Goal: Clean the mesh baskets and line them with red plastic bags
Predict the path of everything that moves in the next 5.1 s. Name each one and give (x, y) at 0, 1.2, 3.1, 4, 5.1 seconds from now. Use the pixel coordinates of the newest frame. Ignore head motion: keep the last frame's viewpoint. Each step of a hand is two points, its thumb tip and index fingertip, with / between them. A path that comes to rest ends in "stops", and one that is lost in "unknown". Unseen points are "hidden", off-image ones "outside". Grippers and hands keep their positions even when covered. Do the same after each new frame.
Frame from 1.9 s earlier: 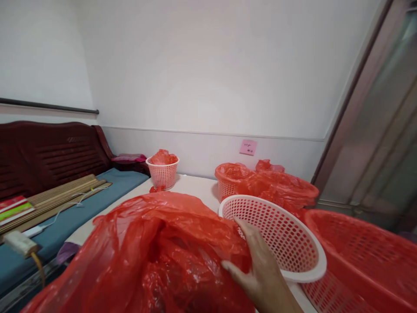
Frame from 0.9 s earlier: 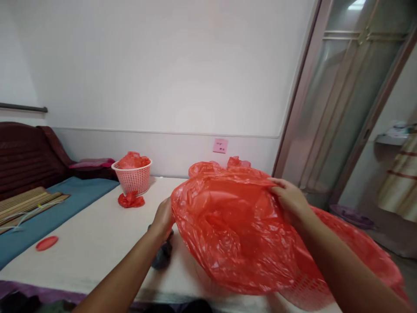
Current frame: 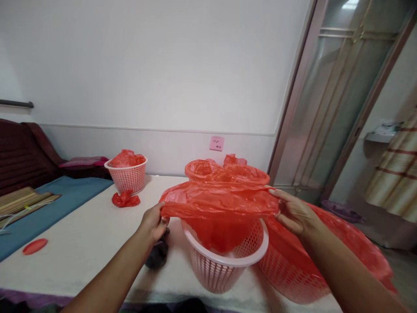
red plastic bag: (220, 209) (221, 230) (226, 245) (214, 270) (211, 260)
pale pink mesh basket: (223, 254) (223, 254) (223, 254) (236, 234) (238, 236)
left hand: (167, 202)/(166, 202) (193, 246)/(192, 245) (186, 206)/(179, 209) (222, 224)/(225, 221) (216, 189)/(213, 191)
right hand: (265, 192)/(264, 186) (279, 255)/(275, 248) (258, 235)/(259, 224) (262, 262)/(259, 242) (259, 261)/(256, 243)

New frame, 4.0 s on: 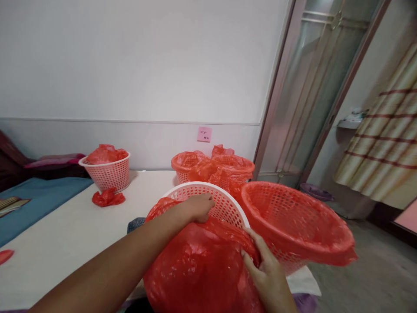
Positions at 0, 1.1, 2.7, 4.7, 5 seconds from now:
red plastic bag: (199, 261) (194, 251) (198, 234) (195, 228) (194, 229)
pale pink mesh basket: (208, 228) (212, 229) (190, 204) (184, 207) (184, 210)
left hand: (207, 215)/(211, 211) (200, 181)/(197, 183) unknown
right hand: (244, 248)/(242, 229) (241, 247)/(239, 230) (234, 227)/(232, 217) (240, 239)/(235, 223) (240, 239)/(235, 223)

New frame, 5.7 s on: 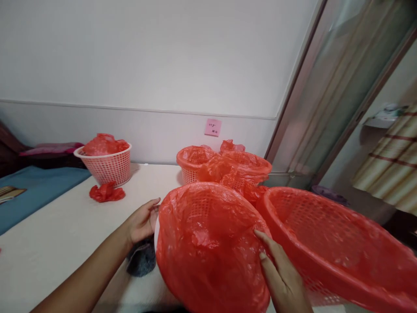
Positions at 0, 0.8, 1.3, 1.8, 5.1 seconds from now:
pale pink mesh basket: (210, 250) (209, 253) (208, 251) (206, 251) (213, 266)
right hand: (261, 251)/(254, 234) (256, 241)/(250, 226) (255, 241)/(250, 226) (255, 241)/(249, 226) (235, 292)/(225, 280)

